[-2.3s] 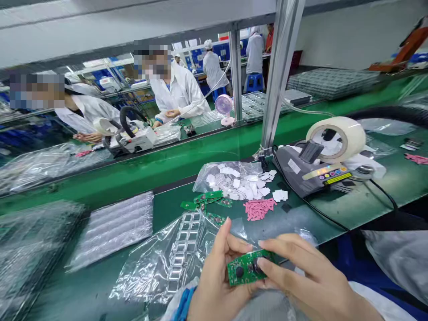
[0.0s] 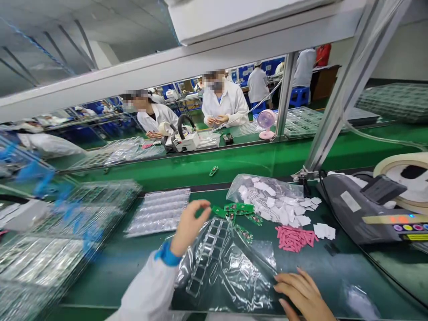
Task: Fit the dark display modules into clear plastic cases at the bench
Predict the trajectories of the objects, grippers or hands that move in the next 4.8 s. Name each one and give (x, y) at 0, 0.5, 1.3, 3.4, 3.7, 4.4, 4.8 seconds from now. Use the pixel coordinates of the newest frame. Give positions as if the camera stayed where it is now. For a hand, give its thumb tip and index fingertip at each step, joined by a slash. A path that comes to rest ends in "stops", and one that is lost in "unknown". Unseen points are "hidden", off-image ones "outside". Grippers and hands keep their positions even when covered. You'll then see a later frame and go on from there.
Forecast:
clear plastic case: hidden hidden (317, 281) hidden outside outside outside
dark display module: (332, 249) (332, 249) (332, 249) hidden hidden outside outside
left hand: (211, 207)/(211, 204) (213, 246)/(211, 250) (323, 276)/(322, 270) unknown

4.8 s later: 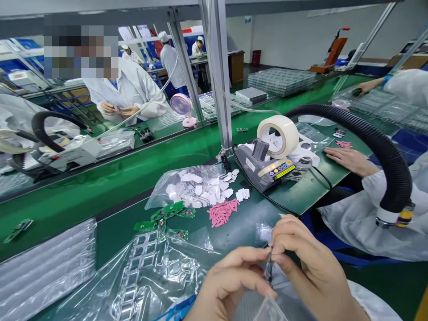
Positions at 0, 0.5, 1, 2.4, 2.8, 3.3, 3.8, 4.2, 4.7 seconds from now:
clear plastic case: (270, 311) (260, 296) (256, 291) (260, 279) (240, 261) (267, 285) (271, 294) (272, 296) (266, 297)
dark display module: (269, 266) (261, 259) (258, 252) (258, 244) (246, 234) (259, 249) (263, 259) (264, 261) (260, 263)
left hand: outside/(275, 306) outside/(263, 280) (248, 316)/(259, 275) (263, 307)/(264, 263) (233, 262)/(247, 248) outside/(271, 272) outside/(280, 281) (272, 320)/(280, 284) outside/(278, 285)
right hand: (275, 249)/(279, 264) (270, 243)/(266, 253) (267, 239)/(266, 249) (267, 234)/(263, 243) (270, 239)/(272, 250) (259, 236)/(261, 244) (258, 242)/(262, 252) (257, 243)/(263, 252) (255, 245)/(260, 257)

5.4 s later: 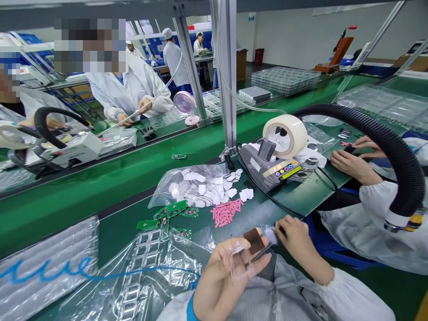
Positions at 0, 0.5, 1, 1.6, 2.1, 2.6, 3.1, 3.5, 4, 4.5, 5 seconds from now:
clear plastic case: (241, 261) (258, 277) (239, 302) (247, 308) (261, 312) (255, 294) (257, 274) (253, 267) (247, 262) (213, 256) (228, 265)
dark display module: (254, 241) (261, 253) (266, 265) (265, 268) (279, 279) (271, 264) (287, 253) (252, 263) (247, 261) (213, 256) (228, 265)
left hand: (230, 251)/(249, 247) (248, 275)/(265, 263) (224, 292)/(258, 289) (231, 305)/(263, 287) (252, 303)/(278, 289) (241, 280)/(269, 280) (253, 284)/(258, 257) (257, 271)/(243, 265) (253, 267)/(240, 269) (201, 251)/(214, 240) (216, 260)/(235, 247)
right hand: (275, 224)/(280, 234) (264, 260)/(256, 248) (284, 297)/(264, 248) (278, 275)/(282, 276) (299, 240)/(299, 255) (293, 244)/(287, 237) (292, 268)/(285, 246) (262, 272)/(265, 263) (251, 269)/(254, 261) (245, 217)/(244, 215) (240, 239)/(246, 247)

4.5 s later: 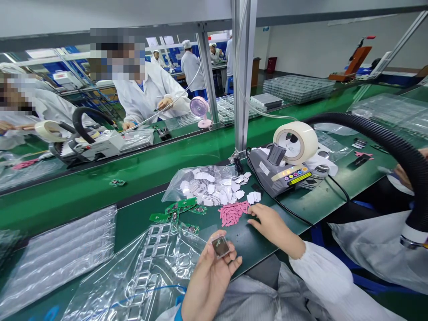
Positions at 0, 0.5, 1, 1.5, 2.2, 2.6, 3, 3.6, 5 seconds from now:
clear plastic case: (221, 247) (236, 256) (244, 261) (243, 258) (251, 249) (255, 253) (259, 257) (265, 252) (281, 261)
dark display module: (221, 247) (236, 256) (244, 261) (243, 259) (251, 250) (255, 254) (259, 258) (265, 253) (281, 262)
pink connector strip: hidden (247, 240) (242, 248) (243, 247) (248, 238) (251, 241) (255, 246) (262, 242) (281, 248)
small white backing sheet: hidden hidden hidden (251, 198) (263, 237) (264, 237) (263, 236) (273, 232) (318, 228)
left hand: (211, 242)/(222, 234) (225, 249)/(242, 241) (240, 256)/(251, 246) (236, 249)/(250, 249) (242, 242)/(250, 241) (246, 246)/(256, 242) (250, 251)/(260, 249) (259, 249)/(269, 244) (269, 246)/(293, 260)
right hand: (251, 218)/(250, 215) (247, 235)/(252, 243) (251, 240)/(252, 254) (253, 205)/(246, 204) (257, 227)/(251, 229) (265, 237)/(256, 235) (266, 241)/(255, 238) (272, 240)/(260, 234) (324, 233)/(307, 217)

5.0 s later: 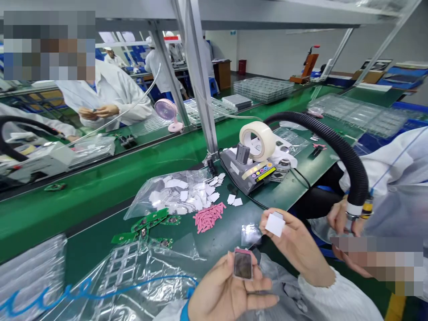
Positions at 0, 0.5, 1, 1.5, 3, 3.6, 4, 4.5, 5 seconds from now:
clear plastic case: (243, 265) (239, 275) (237, 276) hidden (230, 252) (260, 238) (351, 229) (352, 217) (291, 253)
dark display module: (243, 266) hidden hidden hidden (230, 252) (260, 238) (351, 229) (352, 217) (291, 253)
pink connector strip: (243, 251) (236, 261) (238, 258) hidden hidden hidden hidden hidden hidden
small white backing sheet: (275, 224) (244, 276) (239, 276) (265, 288) (230, 264) (259, 248) (267, 252) (279, 258) (291, 264)
left hand: (232, 252)/(254, 261) (239, 248)/(253, 278) (238, 263)/(253, 274) (256, 272)/(267, 267) (222, 247)/(223, 264) (252, 231)/(258, 233) (343, 218)/(353, 225) (348, 210)/(354, 214) (283, 246)/(278, 250)
right hand: (279, 228)/(266, 215) (255, 280)/(242, 286) (242, 296)/(244, 301) (269, 310)/(257, 282) (234, 245)/(241, 257) (257, 251)/(262, 223) (349, 230)/(386, 214) outside (303, 250)/(303, 259)

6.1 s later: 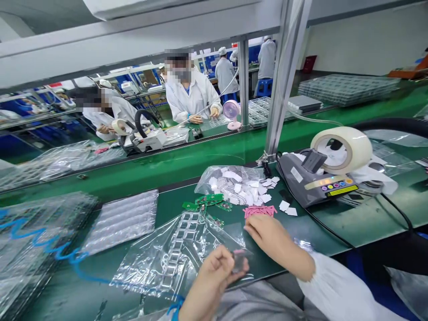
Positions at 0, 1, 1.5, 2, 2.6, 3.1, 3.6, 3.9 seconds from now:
green circuit board: hidden (242, 260) (266, 286) (259, 269) (225, 210) (180, 164) stops
left hand: (237, 255)/(233, 268) (254, 275)/(243, 233) (287, 313)/(285, 273) (278, 296)/(267, 262) (234, 202)/(232, 207) (192, 156)/(189, 155) (183, 215)/(183, 214) (190, 242)/(194, 243)
right hand: (246, 227)/(247, 233) (263, 271)/(244, 261) (288, 291)/(277, 302) (275, 272)/(265, 279) (248, 235)/(239, 212) unknown

